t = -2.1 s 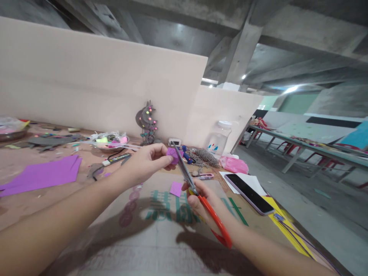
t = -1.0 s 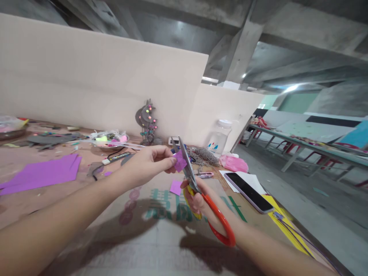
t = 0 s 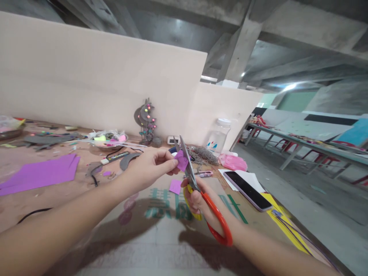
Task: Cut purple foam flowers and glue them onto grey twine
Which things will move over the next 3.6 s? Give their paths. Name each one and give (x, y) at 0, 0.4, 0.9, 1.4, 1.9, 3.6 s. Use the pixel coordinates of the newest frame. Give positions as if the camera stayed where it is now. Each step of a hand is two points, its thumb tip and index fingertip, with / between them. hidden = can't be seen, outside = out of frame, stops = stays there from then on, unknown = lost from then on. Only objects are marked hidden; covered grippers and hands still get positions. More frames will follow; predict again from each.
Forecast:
small purple foam flower cutout: (181, 161) (179, 161) (176, 162) (175, 162) (172, 161) (177, 160)
left hand: (180, 162)/(174, 169) (177, 161)/(172, 167) (173, 162)/(170, 167) (171, 160)/(170, 165) (169, 159)/(168, 163) (179, 161)/(171, 166)

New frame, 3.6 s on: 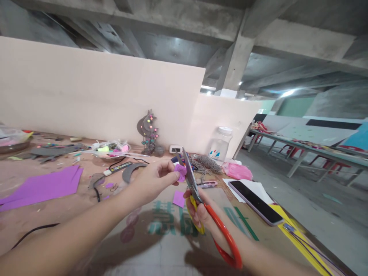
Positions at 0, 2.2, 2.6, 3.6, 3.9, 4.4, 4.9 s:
left hand: (182, 173)/(174, 178) (179, 174)/(175, 180) (179, 171)/(174, 176) (179, 170)/(174, 176) (178, 171)/(174, 176) (178, 167)/(172, 173) (181, 171)/(179, 176)

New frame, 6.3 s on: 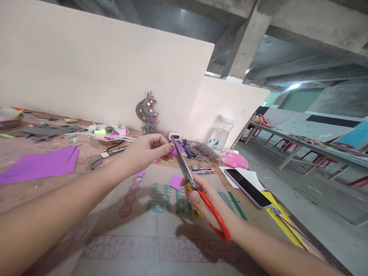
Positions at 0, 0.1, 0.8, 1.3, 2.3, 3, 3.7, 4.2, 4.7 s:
left hand: (177, 147)/(170, 153) (178, 147)/(169, 153) (175, 147)/(171, 154) (177, 150)/(175, 157) (180, 154)/(176, 162) (179, 152)/(174, 159) (175, 145)/(170, 152) (175, 146)/(170, 152) (179, 156)/(171, 159)
right hand: (190, 192)/(184, 191) (190, 193)/(184, 191) (190, 190)/(184, 189) (193, 190)/(182, 185) (193, 188)/(184, 186) (192, 188)/(185, 187) (192, 192)/(184, 187) (191, 190)/(185, 187) (199, 193)/(183, 187)

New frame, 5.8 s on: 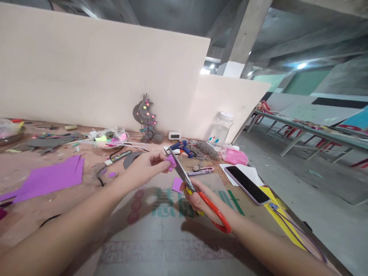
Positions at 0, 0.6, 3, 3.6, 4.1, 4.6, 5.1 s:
scissors with red and yellow handles: (194, 190) (203, 185) hidden (192, 222) stops
small purple foam flower cutout: (171, 162) (181, 157) (165, 184) (164, 184) (165, 183) (165, 180) (167, 179)
left hand: (173, 164)/(170, 169) (178, 164)/(178, 170) (166, 185)/(161, 190) (166, 181)/(162, 189) (165, 181)/(158, 189) (162, 177)/(160, 187) (164, 182)/(159, 191)
right hand: (192, 196)/(184, 192) (204, 186)/(191, 189) unknown

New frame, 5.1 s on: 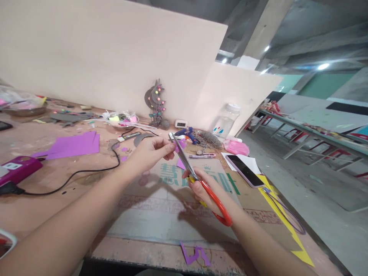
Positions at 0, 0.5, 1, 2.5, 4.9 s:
left hand: (177, 145)/(172, 155) (177, 145)/(171, 155) (177, 145)/(172, 151) (180, 149)/(176, 154) (183, 152)/(177, 156)

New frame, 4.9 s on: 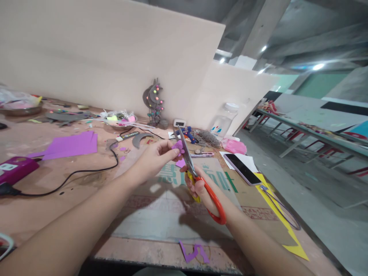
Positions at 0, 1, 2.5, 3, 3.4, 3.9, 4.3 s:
left hand: (182, 151)/(176, 155) (180, 147)/(174, 153) (176, 144)/(173, 150) stops

